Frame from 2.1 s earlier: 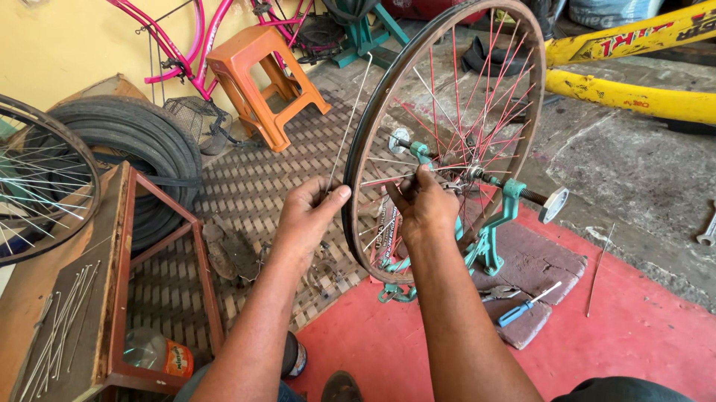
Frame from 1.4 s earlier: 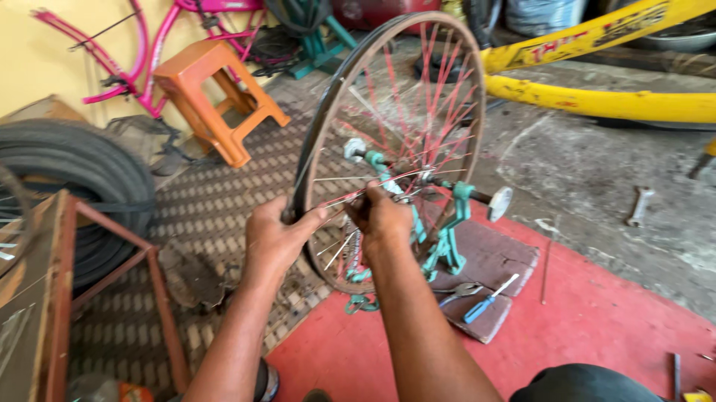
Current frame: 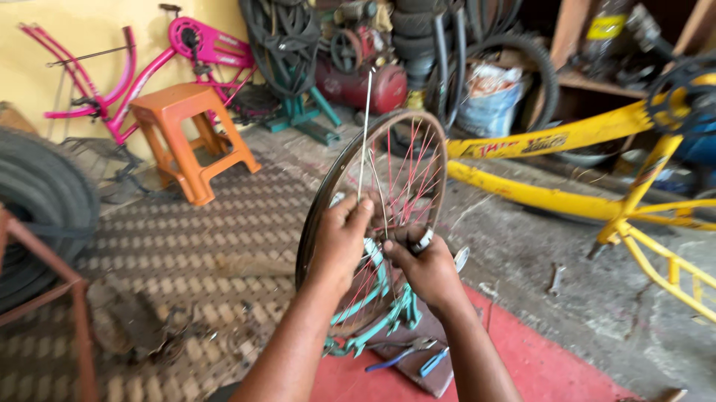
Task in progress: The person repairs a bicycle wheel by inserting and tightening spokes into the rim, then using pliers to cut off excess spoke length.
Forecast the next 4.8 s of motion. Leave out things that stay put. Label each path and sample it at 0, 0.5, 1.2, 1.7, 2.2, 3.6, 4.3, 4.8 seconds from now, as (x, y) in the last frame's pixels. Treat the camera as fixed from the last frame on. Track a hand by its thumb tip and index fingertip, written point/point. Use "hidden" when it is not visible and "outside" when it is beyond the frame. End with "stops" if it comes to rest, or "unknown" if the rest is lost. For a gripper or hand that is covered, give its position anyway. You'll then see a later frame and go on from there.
blue-handled pliers: (405, 353) (405, 353) (405, 353) (405, 353) (401, 353) (397, 272) (369, 291) (358, 293)
ring-shaped metal spoke key: (423, 240) (547, 285) (493, 362) (488, 359) (482, 356) stops
long silver spoke: (365, 140) (412, 191) (426, 198) (420, 209) (405, 207) (406, 229) (365, 250) (354, 250)
left hand: (370, 201)/(381, 207) (416, 213)/(432, 208) (416, 236)/(427, 234) (420, 224)/(429, 220) (408, 233)/(414, 227) (347, 228)/(341, 212) (313, 289)/(299, 262) (312, 274)/(293, 282)
right hand: (386, 246)/(386, 246) (519, 268)/(519, 266) (485, 368)/(488, 366) (461, 335)/(464, 328) (428, 341)/(418, 336) (389, 233)/(390, 236) (365, 247)/(367, 251) (360, 247)/(361, 250)

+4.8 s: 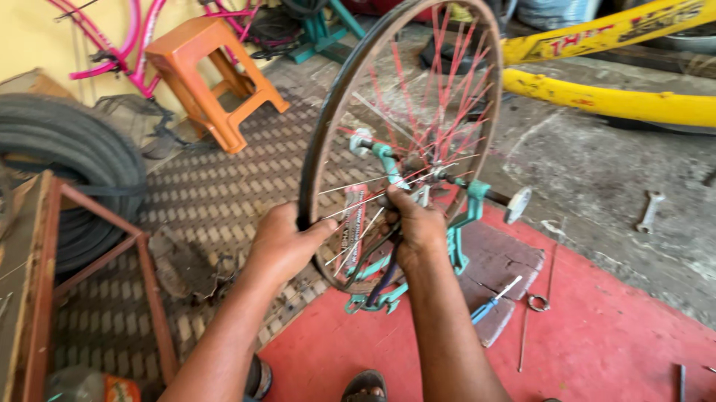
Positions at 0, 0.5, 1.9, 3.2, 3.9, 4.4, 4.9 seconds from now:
rusty bicycle wheel with red spokes: (403, 145) (406, 144) (410, 147) (377, 160) stops
blue-handled pliers: (394, 240) (409, 236) (430, 224) hidden hidden (589, 86) hidden
long silver spoke: (386, 192) (389, 194) (390, 214) hidden hidden hidden hidden
left hand: (336, 223)/(315, 232) (330, 216)/(323, 233) (341, 251)/(334, 266) (507, 53)/(516, 71) (518, 57)/(527, 61) (451, 34)/(465, 43) (406, 18)/(417, 37)
right hand: (393, 188)/(394, 192) (388, 189)/(388, 196) (445, 167)/(453, 172) (538, 50)/(530, 53) (577, 30)/(569, 21) (670, 50)/(657, 58) (552, 76)/(564, 63)

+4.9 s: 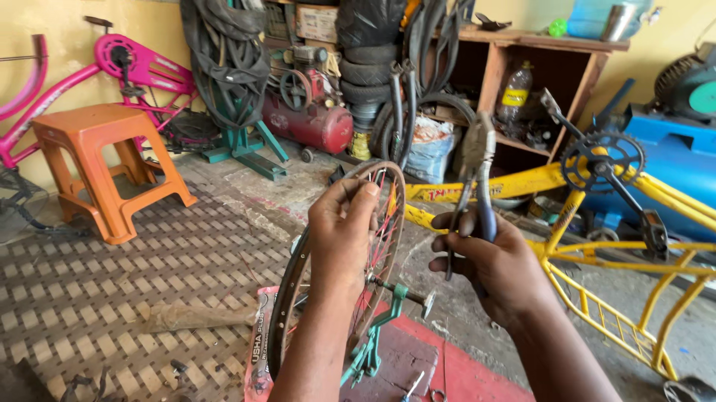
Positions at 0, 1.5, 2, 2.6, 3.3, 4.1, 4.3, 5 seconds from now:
blue-handled pliers: (477, 184) (404, 225) (428, 233) (463, 235) (452, 234) (451, 238) (445, 241) (446, 253)
left hand: (373, 189)/(376, 199) (375, 197)/(378, 200) (408, 213)/(409, 214) (435, 212)/(432, 212) (429, 211)/(425, 211) (433, 222)/(430, 220) (433, 224)/(430, 223) (455, 247)/(441, 246)
right hand: (447, 233)/(452, 226) (413, 273)/(403, 241) (418, 278)/(421, 278) (465, 272)/(442, 264) (463, 285)/(438, 267) (440, 287)/(444, 283) (441, 285)/(449, 280) (440, 292)/(449, 292)

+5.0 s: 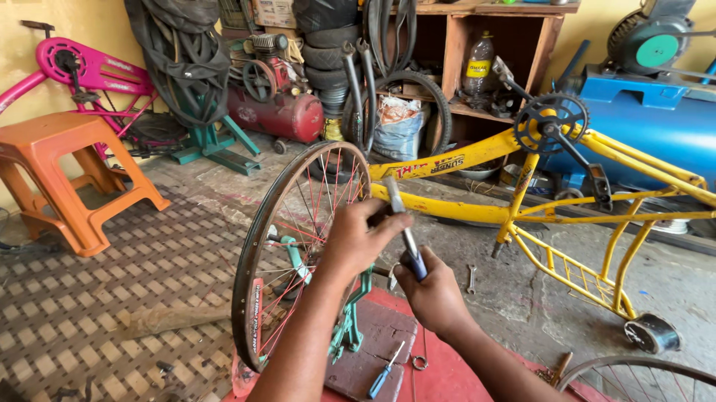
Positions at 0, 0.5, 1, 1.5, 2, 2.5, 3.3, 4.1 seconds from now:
blue-handled pliers: (405, 228) (410, 222) (405, 214) (407, 210) (426, 200) (417, 199) (419, 203) (425, 207)
short spoke stub with nipple: hidden hidden hidden hidden (413, 186) (401, 188) (408, 192) (418, 204)
left hand: (408, 221)/(397, 222) (372, 200)/(375, 194) (387, 207)/(386, 202) (390, 202)/(388, 198) (405, 191)/(404, 185) (397, 192)/(396, 190) (400, 195)/(400, 194) (411, 207)/(409, 205)
right hand: (401, 267)/(410, 265) (411, 253)/(393, 253) (405, 257)/(394, 243) (407, 259)/(408, 240) (423, 245)/(426, 216) (416, 247)/(423, 224) (417, 243)/(446, 213) (422, 243)/(436, 228)

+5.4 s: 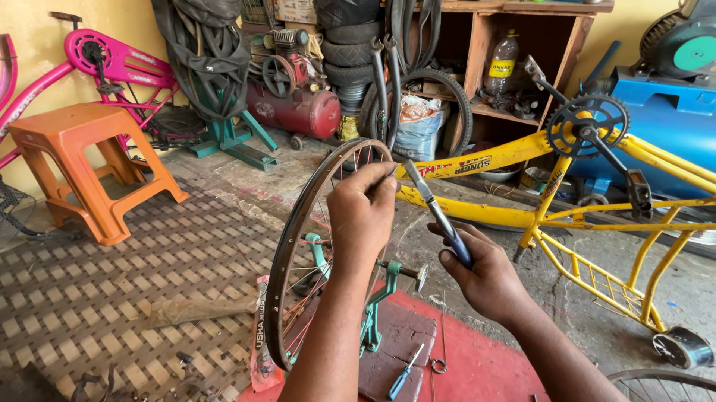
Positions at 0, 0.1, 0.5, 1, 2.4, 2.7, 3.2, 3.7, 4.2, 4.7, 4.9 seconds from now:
blue-handled pliers: (436, 212) (435, 214) (436, 215) (449, 224) (464, 247) (468, 252) (486, 263) (480, 248) (474, 244) (474, 238) (468, 243)
short spoke stub with nipple: (395, 171) (397, 172) (396, 174) (414, 183) (427, 199) (433, 201) hidden hidden hidden hidden hidden
left hand: (393, 178)/(392, 164) (393, 180)/(395, 166) (393, 182)/(392, 172) (413, 185)/(412, 183) (426, 207)/(433, 197) (429, 207)/(437, 198) (468, 228)/(468, 216) (451, 220)/(461, 197) (426, 215)/(433, 206) (419, 207)/(433, 186) (420, 206)/(439, 182)
right hand: (443, 255)/(433, 226) (440, 254)/(431, 227) (443, 256)/(435, 232) (449, 265)/(455, 247) (479, 286)/(458, 285) (489, 284)/(466, 289) (488, 306)/(476, 300) (493, 288)/(494, 266) (484, 281)/(461, 273) (484, 278)/(463, 272) (482, 285)/(463, 277)

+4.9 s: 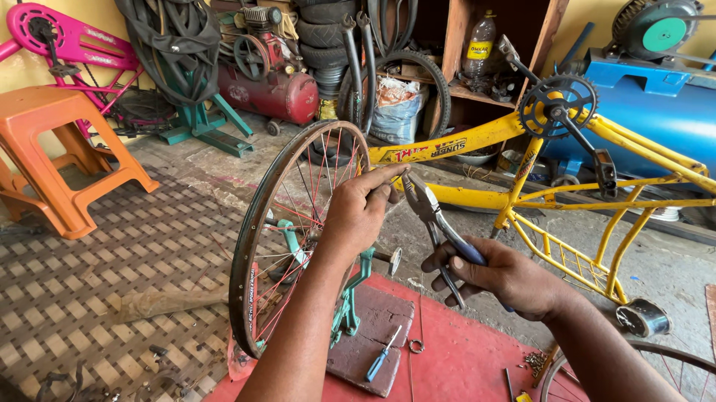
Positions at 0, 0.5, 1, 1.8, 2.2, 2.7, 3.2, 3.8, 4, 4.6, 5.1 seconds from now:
blue-handled pliers: (437, 223) (440, 221) (440, 223) (437, 238) (444, 229) (485, 217) (450, 215) (435, 215) (437, 215) (437, 217) (442, 211)
short spoke stub with nipple: hidden (403, 173) (395, 183) hidden hidden (429, 175) hidden hidden hidden (410, 184) hidden
left hand: (388, 187)/(407, 162) (386, 188)/(405, 166) (389, 186)/(401, 176) (410, 198)/(417, 197) (418, 193)/(422, 191) (420, 187)/(422, 181) (417, 186)/(417, 179) (403, 188)/(403, 183) (401, 191)/(401, 184) (408, 188)/(407, 182) (409, 189)/(413, 183)
right hand: (450, 264)/(433, 257) (452, 255)/(436, 263) (454, 267)/(440, 260) (440, 278)/(435, 272) (453, 261)/(458, 256) (492, 267)/(487, 257) (455, 251)/(440, 242) (436, 253)/(435, 247) (437, 249)/(448, 238) (440, 257)/(435, 223) (442, 250)/(444, 234)

